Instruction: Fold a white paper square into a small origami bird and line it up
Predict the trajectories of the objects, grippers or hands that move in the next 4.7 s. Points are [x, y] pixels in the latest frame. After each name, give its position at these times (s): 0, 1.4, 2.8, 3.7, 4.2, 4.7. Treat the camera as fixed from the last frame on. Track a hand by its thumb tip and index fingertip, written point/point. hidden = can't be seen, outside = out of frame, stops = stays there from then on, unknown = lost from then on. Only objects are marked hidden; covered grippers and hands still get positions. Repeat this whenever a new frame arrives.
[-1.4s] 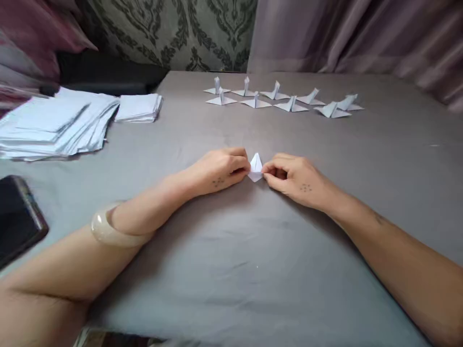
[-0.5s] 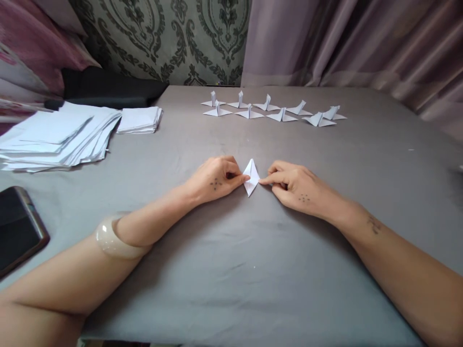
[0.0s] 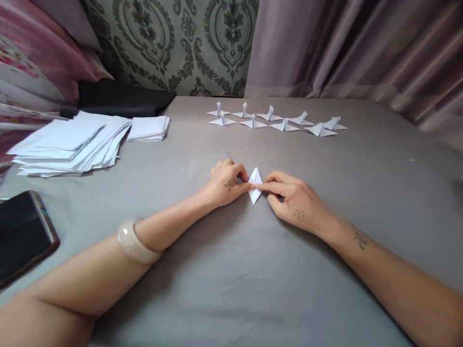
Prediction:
partly folded white origami paper: [255, 185] [266, 180] [260, 185] stops
left hand: [255, 185]/[245, 182] [267, 184]/[259, 177] [254, 185]/[251, 187] [253, 182]/[251, 187] [255, 181]/[250, 186] [258, 178]/[249, 188]
right hand: [273, 194]/[253, 190] [268, 180]/[265, 178] [271, 190]/[264, 188] [271, 180]/[267, 187] [267, 181]/[267, 186] [266, 180]/[268, 186]

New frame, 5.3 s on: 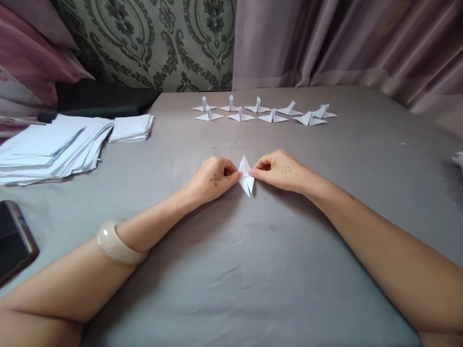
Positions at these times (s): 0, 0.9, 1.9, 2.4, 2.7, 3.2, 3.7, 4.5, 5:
partly folded white origami paper: [246, 176] [246, 176] [246, 178] [244, 178] [246, 177] [246, 175] [241, 150] [249, 167] [249, 178]
left hand: [241, 175]/[235, 182] [240, 176]/[235, 178] [236, 191]/[238, 193] [215, 173]/[230, 176] [226, 175]/[232, 177] [239, 176]/[236, 179] [233, 164]/[234, 162] [241, 174]/[240, 164] [247, 183]/[246, 177]
right hand: [251, 173]/[255, 180] [252, 173]/[258, 176] [258, 179]/[242, 177] [261, 183]/[243, 183] [267, 172]/[258, 166] [248, 179]/[251, 176] [246, 158]/[249, 150] [249, 173]/[256, 167] [251, 184]/[250, 180]

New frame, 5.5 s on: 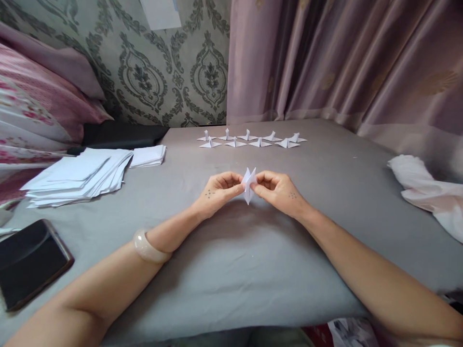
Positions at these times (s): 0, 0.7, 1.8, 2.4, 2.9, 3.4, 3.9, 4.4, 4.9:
left hand: [249, 187]/[247, 185] [250, 189]/[245, 188] [250, 194]/[248, 188] [247, 188]/[243, 181] [248, 185]/[242, 180] [248, 185]/[241, 177] [252, 190]/[246, 183] [247, 180]/[243, 182] [245, 179]/[241, 183]
right hand: [250, 185]/[249, 188] [250, 187]/[249, 188] [252, 183]/[252, 183] [248, 189]/[252, 187] [248, 193]/[247, 186] [248, 188]/[250, 186] [251, 182]/[261, 177] [249, 182]/[250, 183] [252, 180]/[251, 188]

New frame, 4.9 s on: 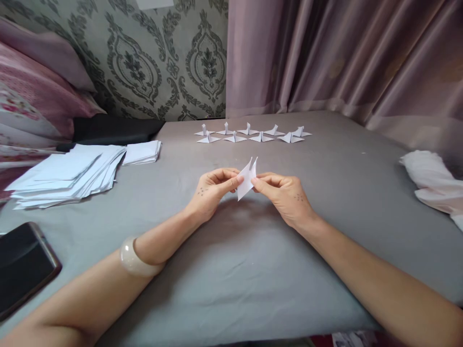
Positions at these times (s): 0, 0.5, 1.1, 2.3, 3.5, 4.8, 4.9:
partly folded white origami paper: [247, 180] [246, 182] [244, 182] [243, 187] [238, 194] [246, 190] [245, 190]
left hand: [244, 179]/[240, 184] [244, 179]/[233, 186] [243, 180]/[239, 170] [248, 187]/[245, 186] [247, 178]/[241, 183] stops
right hand: [252, 181]/[251, 189] [250, 182]/[253, 192] [249, 181]/[250, 184] [249, 191]/[255, 198] [243, 194]/[251, 197] [249, 185]/[255, 182] [248, 186]/[255, 183]

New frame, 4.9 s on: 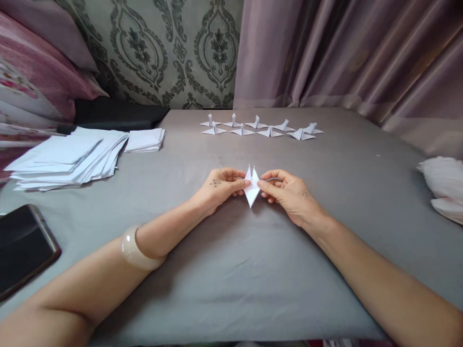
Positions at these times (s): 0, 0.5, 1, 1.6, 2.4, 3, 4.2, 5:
left hand: [254, 183]/[249, 179] [247, 185]/[245, 177] [245, 186]/[250, 190] [243, 188]/[250, 193] [239, 191]/[249, 188] [244, 185]/[245, 189] [244, 184]/[241, 189] [242, 182]/[242, 186]
right hand: [256, 183]/[262, 180] [257, 185]/[255, 184] [256, 188]/[251, 187] [259, 188]/[250, 184] [262, 195]/[253, 192] [260, 186]/[256, 194] [256, 184]/[258, 193] [256, 187]/[247, 189]

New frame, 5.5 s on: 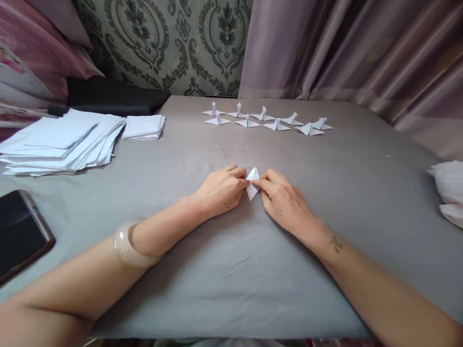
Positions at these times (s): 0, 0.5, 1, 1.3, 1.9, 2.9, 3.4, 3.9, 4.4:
partly folded white origami paper: [252, 183] [253, 183] [254, 182] [257, 180] [260, 174] [257, 186] [255, 185] [255, 185] [254, 179]
left hand: [239, 186]/[249, 190] [240, 184]/[242, 191] [245, 182]/[251, 182] [265, 197]/[250, 193] [247, 173]/[251, 172] [253, 182]/[248, 191] [243, 185]/[252, 187] [245, 187]/[250, 187] [245, 190]/[250, 188]
right hand: [263, 187]/[251, 185] [273, 194]/[261, 196] [272, 193]/[263, 198] [270, 194]/[261, 198] [276, 176]/[271, 171] [261, 181]/[258, 180] [267, 188]/[256, 188] [267, 191]/[257, 189] [266, 186]/[260, 188]

